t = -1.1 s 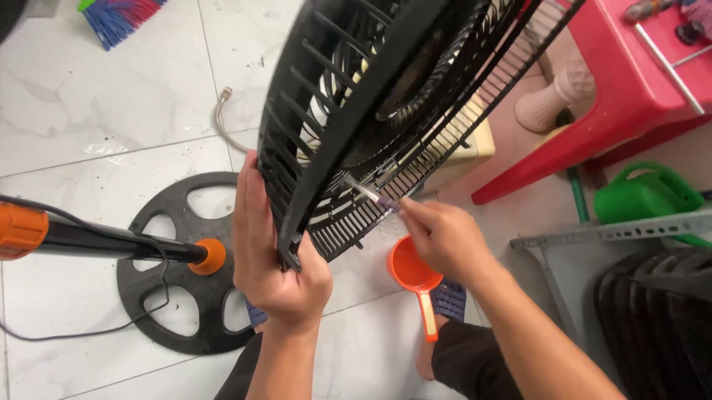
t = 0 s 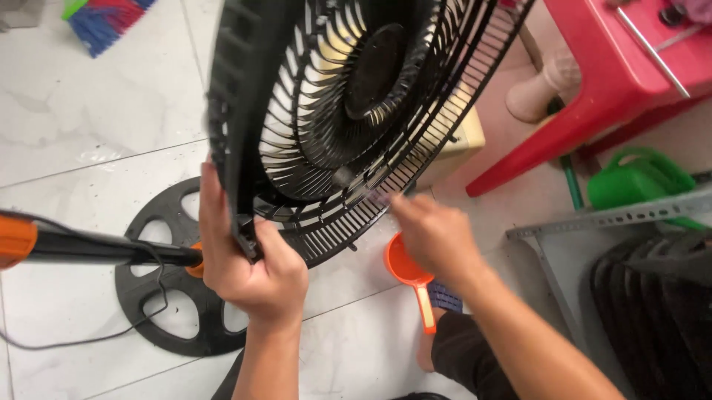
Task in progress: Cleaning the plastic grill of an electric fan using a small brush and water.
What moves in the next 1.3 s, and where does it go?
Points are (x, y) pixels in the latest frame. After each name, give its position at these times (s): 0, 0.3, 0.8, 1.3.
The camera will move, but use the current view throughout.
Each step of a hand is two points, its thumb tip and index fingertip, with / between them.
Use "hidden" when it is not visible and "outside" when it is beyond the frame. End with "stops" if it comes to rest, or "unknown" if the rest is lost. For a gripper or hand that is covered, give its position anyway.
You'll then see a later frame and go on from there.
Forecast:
black plastic fan grill: (373, 76) (355, 79) (348, 77) (350, 72)
small purple and white toothbrush: (376, 196) (447, 228) (425, 265) (373, 204)
left hand: (239, 214)/(210, 180) (223, 214)/(194, 179) (231, 209)/(202, 175) (235, 202)/(207, 167)
right hand: (398, 214)/(390, 198) (454, 233)/(452, 234) (446, 271)/(437, 272) (405, 221)/(392, 204)

